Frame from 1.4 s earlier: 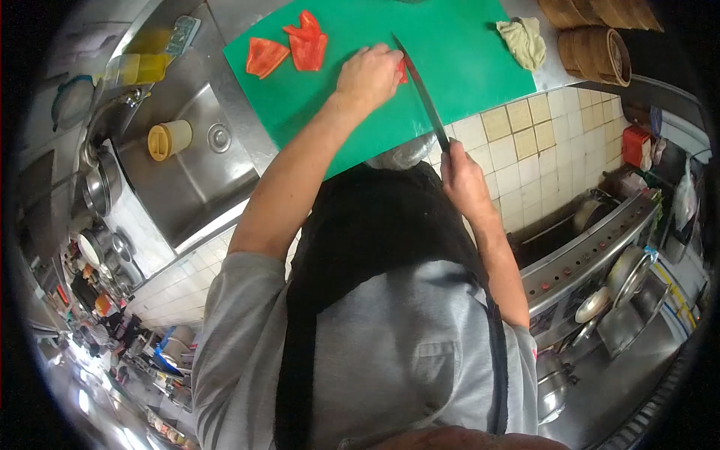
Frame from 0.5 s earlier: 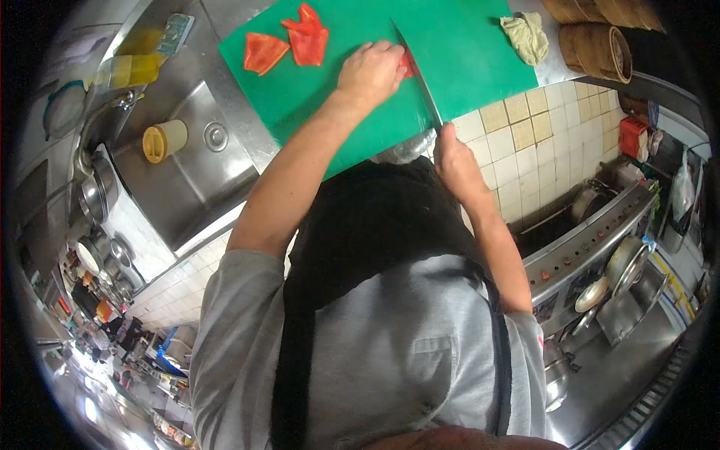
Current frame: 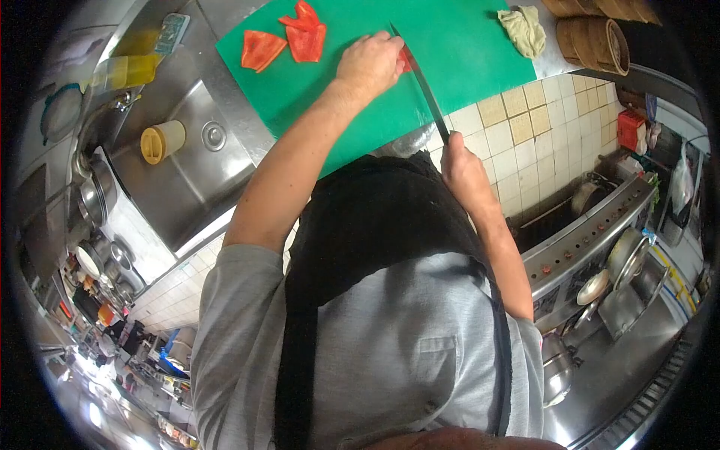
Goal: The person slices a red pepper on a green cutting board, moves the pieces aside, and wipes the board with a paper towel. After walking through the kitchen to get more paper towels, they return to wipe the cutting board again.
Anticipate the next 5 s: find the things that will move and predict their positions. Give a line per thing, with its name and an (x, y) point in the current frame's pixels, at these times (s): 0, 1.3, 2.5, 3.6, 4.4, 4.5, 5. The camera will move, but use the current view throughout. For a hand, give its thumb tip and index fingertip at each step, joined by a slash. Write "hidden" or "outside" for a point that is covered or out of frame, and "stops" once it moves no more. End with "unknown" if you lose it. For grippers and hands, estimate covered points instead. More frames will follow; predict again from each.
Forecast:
long kitchen knife: (426, 92) (422, 87) (418, 89) (416, 88) (411, 78) stops
red pepper piece: (404, 60) (402, 61) (400, 63) (396, 62) (390, 64) stops
left hand: (400, 64)/(396, 50) (399, 64)/(395, 49) (395, 66)/(392, 53) (391, 65)/(388, 52) (387, 62)/(384, 52) stops
right hand: (447, 152)/(453, 148) (440, 145)/(448, 139) (437, 148)/(444, 141) (433, 143)/(441, 137) (429, 128)/(436, 121) (433, 129)/(440, 123) (425, 134)/(432, 126)

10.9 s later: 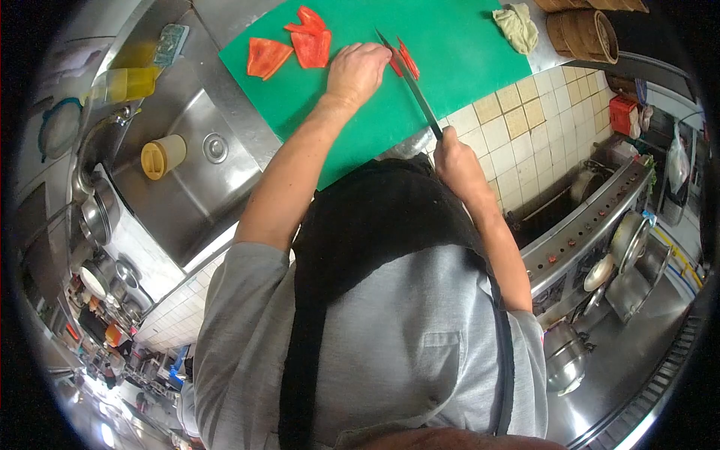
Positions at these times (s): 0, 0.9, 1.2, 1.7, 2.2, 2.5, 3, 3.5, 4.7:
long kitchen knife: (417, 93) (418, 95) (412, 86) (418, 94) (416, 93) (422, 101) (414, 110) (433, 90) (431, 95)
red pepper piece: (396, 66) (397, 67) (397, 67) (397, 65) (397, 66) (396, 66) (404, 60) (426, 54) (425, 54)
red pepper piece: (309, 21) (309, 21) (309, 21) (309, 21) (309, 21) (309, 21) (308, 15) (378, 41) (407, 65)
left hand: (387, 59)/(386, 55) (387, 59)/(387, 58) (387, 61)/(385, 57) (388, 61)/(386, 56) (388, 60)/(386, 56) (388, 59)/(386, 56) (310, 18)/(291, 9) (378, 34)/(369, 32) (404, 67)/(402, 49)

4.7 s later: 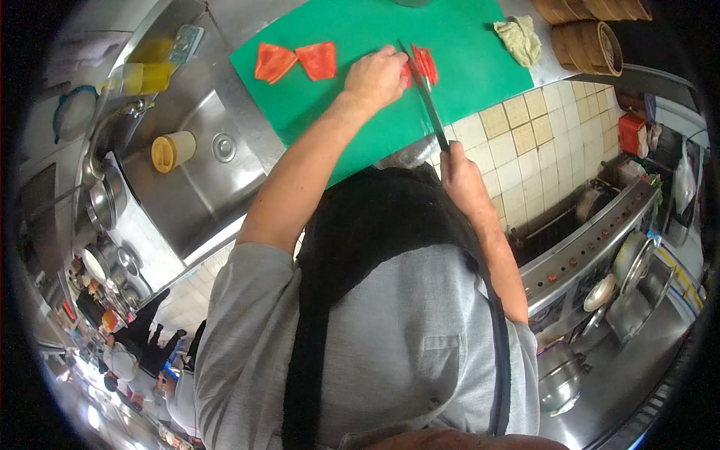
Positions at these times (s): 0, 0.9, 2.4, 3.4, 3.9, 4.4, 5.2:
long kitchen knife: (429, 105) (425, 95) (424, 104) (422, 103) (423, 103) (418, 96) (415, 93)
right hand: (443, 156)/(451, 154) (441, 145)/(448, 143) (438, 154)/(445, 152) (436, 154)/(443, 150) (438, 153)/(445, 151) (436, 146)/(443, 144) (430, 141)/(436, 137)

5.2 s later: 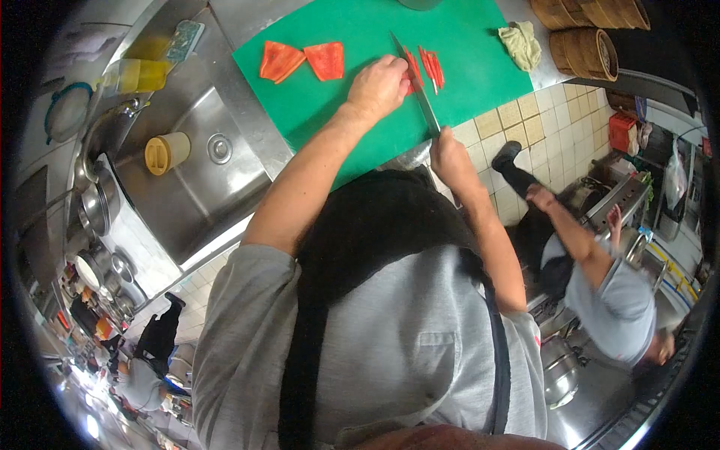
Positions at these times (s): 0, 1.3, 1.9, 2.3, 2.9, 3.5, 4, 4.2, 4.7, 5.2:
long kitchen knife: (422, 96) (425, 115) (424, 103) (424, 113) (420, 101) (419, 108) (420, 111) (409, 110) (433, 124) (428, 101)
red pepper piece: (409, 81) (408, 83) (402, 82) (406, 83) (404, 84) (403, 84) hidden hidden hidden (378, 77)
left hand: (404, 81)/(402, 70) (404, 82)/(400, 75) (399, 80)/(398, 73) (398, 79)/(398, 75) (399, 80)/(395, 74) (399, 81)/(396, 77) (386, 114)/(375, 107) (368, 129)/(354, 122) (347, 136)/(338, 126) (375, 68)/(370, 58)
right hand: (436, 143)/(441, 139) (437, 164)/(445, 164) (439, 156)/(446, 153) (438, 164)/(446, 163) (437, 149)/(444, 147) (431, 157)/(437, 151) (434, 154)/(436, 149) (425, 140)/(428, 135) (464, 150)/(466, 143) (458, 148)/(464, 146)

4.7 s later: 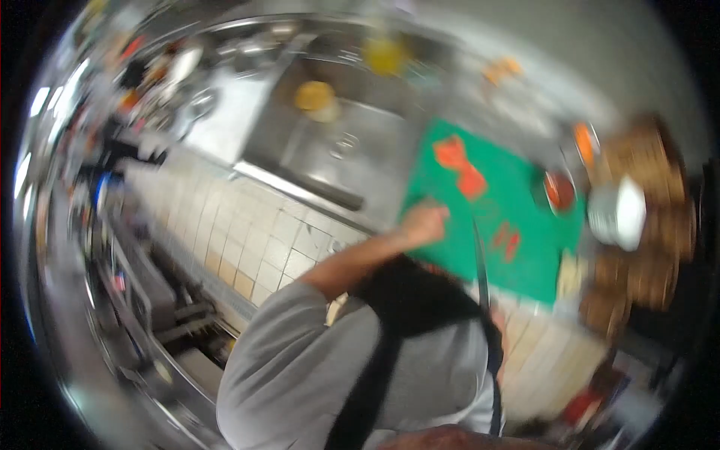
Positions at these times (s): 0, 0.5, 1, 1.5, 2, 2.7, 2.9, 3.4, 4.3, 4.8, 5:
long kitchen knife: (481, 273) (495, 257) (483, 258) (495, 266) (488, 258) (487, 261) (487, 252) (486, 256) (489, 246) (485, 255) (490, 246)
red pepper piece: hidden (484, 219) (488, 223) stops
left hand: (438, 230)/(440, 220) (488, 213)/(491, 205) (488, 180)/(486, 172) (498, 221)/(499, 214) (491, 225)/(492, 220) stops
right hand: (483, 304)/(488, 302) (485, 296)/(488, 299) (474, 296)/(477, 300) (479, 298)/(480, 304) (472, 293)/(476, 298) (470, 298)/(475, 301) (469, 289)/(475, 290) (471, 293)/(477, 295) (474, 278)/(478, 281) (468, 290)/(473, 294) (474, 278)/(479, 281)

